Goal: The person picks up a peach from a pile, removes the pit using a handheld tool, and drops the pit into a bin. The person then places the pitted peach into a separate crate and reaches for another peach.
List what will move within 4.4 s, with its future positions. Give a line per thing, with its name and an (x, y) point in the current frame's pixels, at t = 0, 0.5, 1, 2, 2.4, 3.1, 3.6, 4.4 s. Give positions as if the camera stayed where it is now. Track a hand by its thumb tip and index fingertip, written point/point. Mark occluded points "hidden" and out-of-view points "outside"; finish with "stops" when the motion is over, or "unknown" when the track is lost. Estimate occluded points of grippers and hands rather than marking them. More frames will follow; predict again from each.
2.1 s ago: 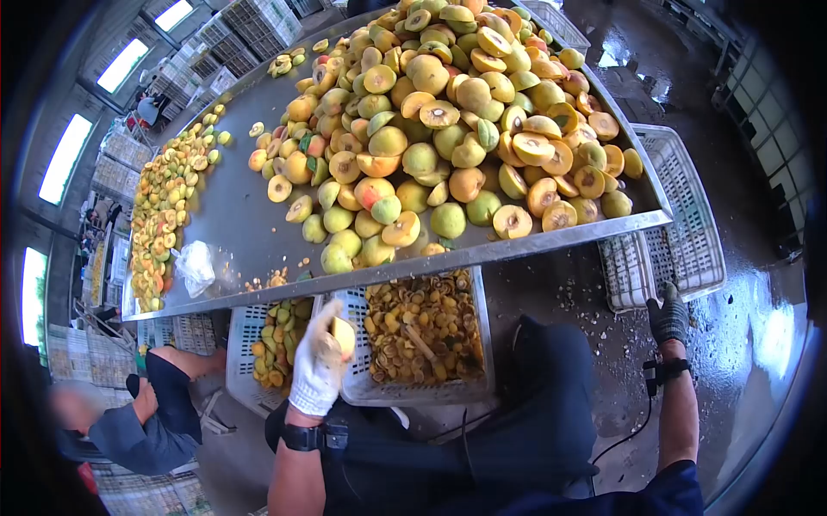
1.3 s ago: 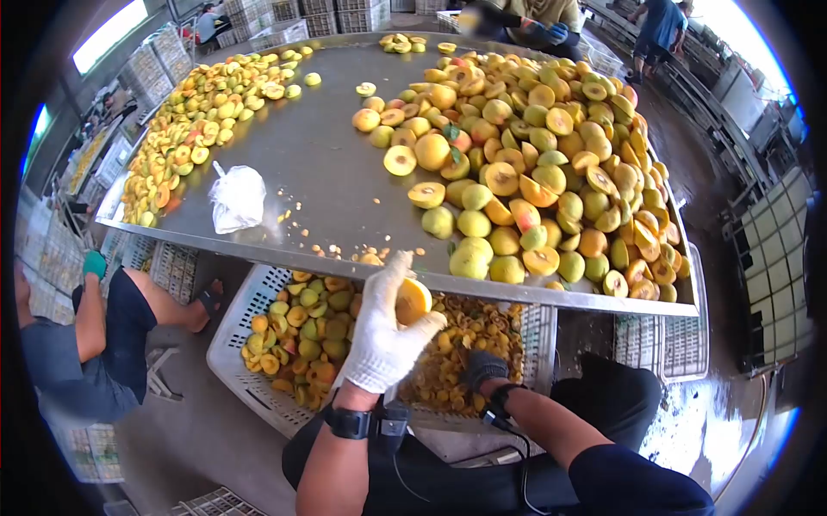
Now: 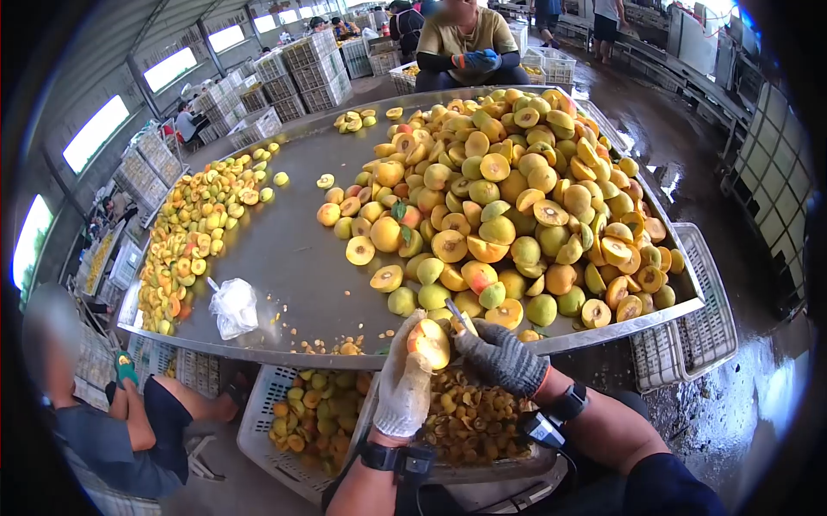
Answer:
wooden-handled pitting tool: (463, 320) (447, 347) (442, 352) (447, 356) (447, 353) (447, 356) (450, 360) (464, 374)
yellow-orange peach half: (428, 344) (399, 355) (419, 348) (441, 341) (437, 342) (438, 344) (443, 346) (437, 360)
left hand: (423, 354)/(417, 316) (364, 348)/(398, 321) (403, 341)/(417, 321) (430, 332)/(445, 327) (424, 331)/(444, 330) (426, 330)/(447, 332) (436, 330)/(456, 337) (405, 329)/(451, 334)
right hand: (456, 337)/(449, 342) (452, 366)/(445, 337) (444, 369)/(445, 337) (458, 376)/(456, 362) (448, 372)/(455, 361) (448, 371)/(448, 359) (446, 371)/(459, 357) (463, 391)/(461, 385)

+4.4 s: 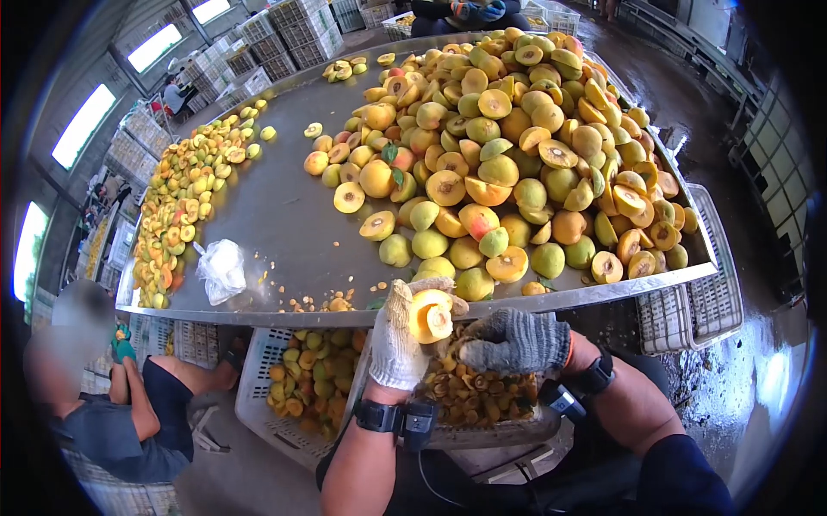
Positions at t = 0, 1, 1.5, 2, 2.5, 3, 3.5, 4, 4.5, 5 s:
wooden-handled pitting tool: (463, 332) hidden hidden (553, 273) (470, 283) (436, 315) (429, 312) (435, 316) (442, 320) (448, 324)
small green peach half: (494, 241) (494, 241) (494, 246) (508, 291) (413, 305) (412, 310) (411, 309) (426, 312) (431, 307) (438, 317)
left hand: (392, 281)/(447, 286) (466, 296)/(457, 264) (504, 257)/(497, 235) (464, 291)/(471, 243) (381, 301)/(408, 274) (370, 300)/(404, 276) (374, 303)/(406, 280) (404, 288)/(431, 289) (408, 286)/(439, 284) (418, 290)/(455, 295)
right hand: (461, 353)/(459, 345) (516, 358)/(521, 343) (544, 338)/(550, 323) (532, 292)/(514, 285) (465, 314)/(462, 289) (438, 338)/(446, 305) (423, 340)/(435, 310) (438, 344)/(445, 330) (434, 357)/(445, 331) (470, 352)/(440, 336)

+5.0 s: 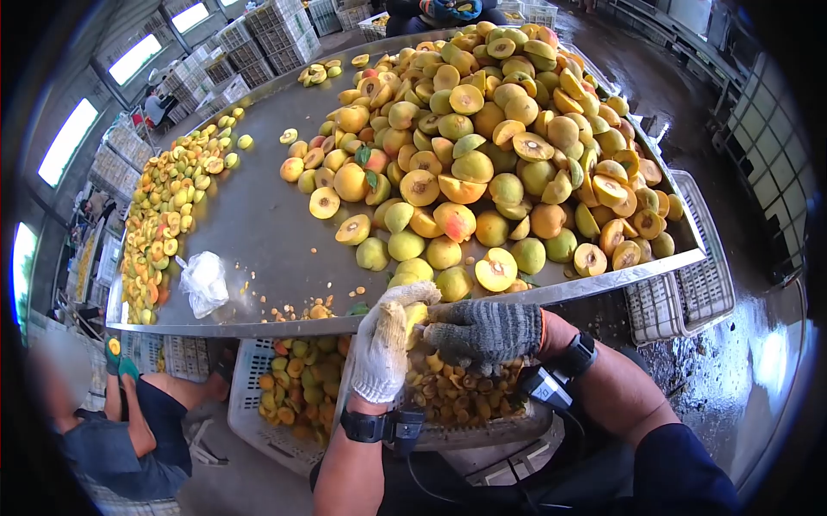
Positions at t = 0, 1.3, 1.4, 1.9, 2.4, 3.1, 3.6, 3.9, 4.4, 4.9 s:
wooden-handled pitting tool: (424, 328) (439, 325) (443, 330) (454, 328) (515, 247) (514, 229) (474, 274) (428, 305) (416, 310) (407, 309)
small green peach half: (413, 321) (435, 314) (441, 320) (432, 316) (331, 366) hidden hidden hidden hidden hidden
yellow peach half: (495, 268) (495, 268) (495, 268) (495, 268) (494, 272) (490, 257) (383, 293) (381, 300) (383, 308) (385, 311)
left hand: (389, 295)/(429, 298) (411, 304)/(434, 297) (420, 310)/(441, 301) (394, 291)/(432, 287) (347, 355)/(332, 329) (400, 346)/(397, 321) (344, 295)/(384, 266) (334, 296)/(372, 269) (344, 302)/(372, 266) (350, 314)/(375, 276)
right hand: (448, 355)/(417, 340) (444, 351)/(437, 338) (460, 366)/(444, 346) (460, 342)/(446, 338) (504, 269)/(515, 248) (496, 251)/(508, 253) (461, 272)/(449, 271) (433, 321)/(432, 297) (417, 335)/(425, 304) (396, 344)/(414, 299)

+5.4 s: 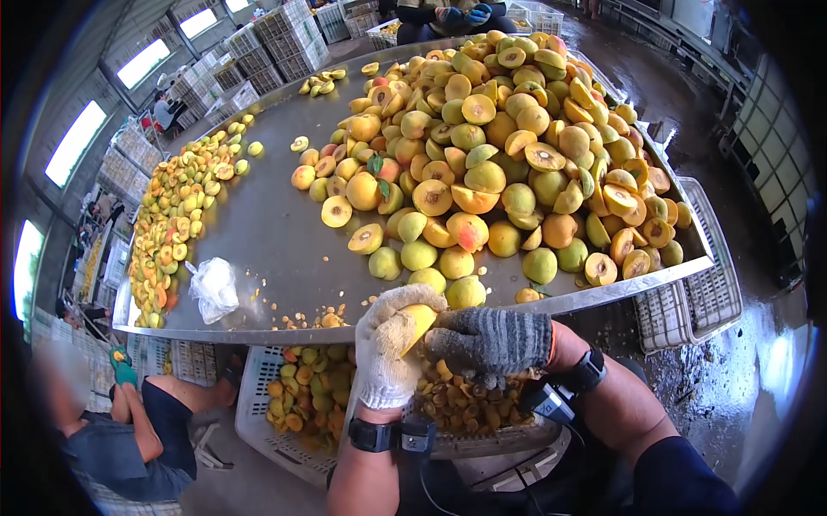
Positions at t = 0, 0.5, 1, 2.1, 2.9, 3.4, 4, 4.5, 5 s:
wooden-handled pitting tool: (424, 325) (425, 331) (425, 340) (452, 319) (437, 277) (425, 282) (472, 256) (473, 257) (491, 243)
yellow peach half: (412, 326) (412, 325) (420, 326) (449, 301) (324, 362) hidden hidden hidden hidden
yellow-green peach half: (465, 293) (465, 293) (465, 293) (465, 293) (465, 293) (466, 293) (467, 294) (482, 280) (496, 266)
left hand: (394, 315)/(420, 287) (378, 304)/(408, 295) (387, 301)/(416, 299) (421, 303)/(432, 278) (313, 352)/(315, 345) (260, 372)/(243, 369) (294, 334)/(279, 325) (317, 319)/(307, 303) (351, 315)/(344, 296)
right hand: (445, 361)/(424, 343) (418, 354)/(432, 345) (425, 364)/(432, 352) (462, 359)/(445, 338) (464, 292)/(459, 277) (442, 287)/(440, 279) (471, 285)/(484, 262) (477, 274)/(490, 256) (493, 282)/(503, 259)

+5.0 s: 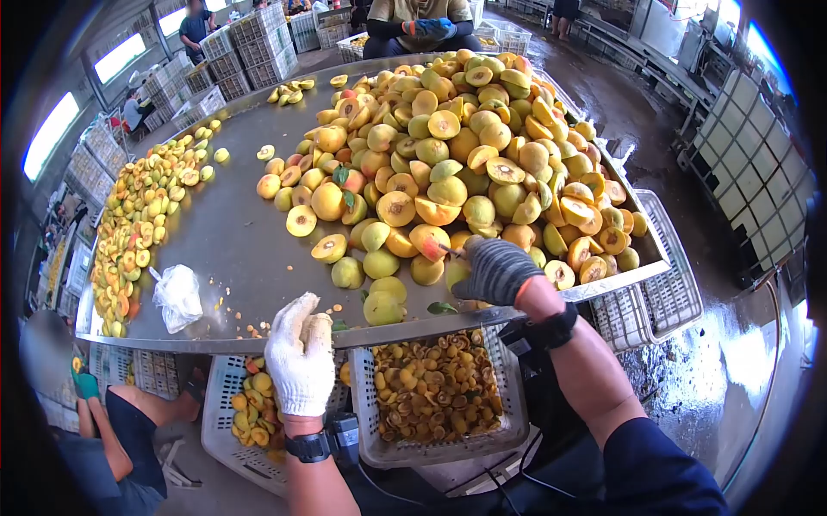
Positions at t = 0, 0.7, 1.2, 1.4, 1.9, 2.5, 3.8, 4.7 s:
wooden-handled pitting tool: (454, 252) (442, 293) (453, 275) (424, 297) (398, 326) (390, 329) (405, 318) (414, 330)
yellow-green peach half: (457, 273) (395, 310) (394, 334) (364, 324) (376, 326) (376, 327) (389, 311) (393, 316)
left hand: (321, 320)/(314, 301) (387, 308)/(390, 293) (357, 314)/(399, 302) (323, 309)/(361, 285) (331, 308)/(365, 281) (351, 312)/(372, 295) (381, 304)/(391, 283) (368, 311)/(390, 280)
right hand: (456, 288)/(465, 266) (418, 309)/(420, 315) (434, 266)/(425, 278) (424, 305)/(421, 308) (402, 352)/(413, 327) (388, 360)/(396, 327) (408, 340)/(408, 338) (430, 356)/(416, 341)

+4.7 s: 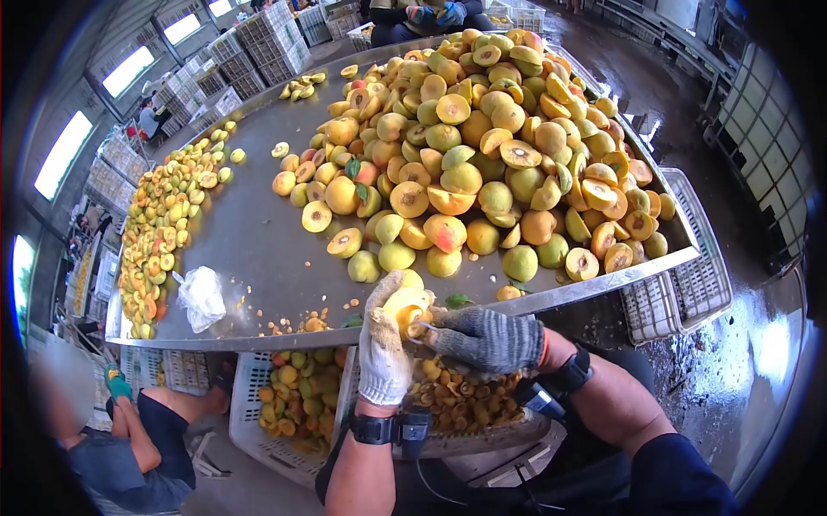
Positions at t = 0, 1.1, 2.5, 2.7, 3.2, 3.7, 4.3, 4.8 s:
wooden-handled pitting tool: (421, 329) (459, 221) (410, 318) (406, 318) (401, 321) (413, 321) (427, 320) (435, 332)
red-blushed peach half: (445, 232) (445, 233) (385, 318) (384, 317) (381, 318) (388, 316) (405, 308) (427, 314)
left hand: (371, 313)/(398, 277) (293, 347)/(275, 328) (347, 317)/(371, 282) (346, 317)/(369, 283) (359, 317)/(367, 292) (371, 313)/(378, 290) (403, 306)/(402, 277) (417, 309)/(426, 291)
right hand: (437, 357)/(424, 340) (448, 245)/(468, 229) (410, 348)/(423, 324) (401, 345)/(415, 327) (389, 347)/(415, 333) (405, 345)/(415, 331) (422, 334)/(436, 337) (436, 354)/(437, 345)

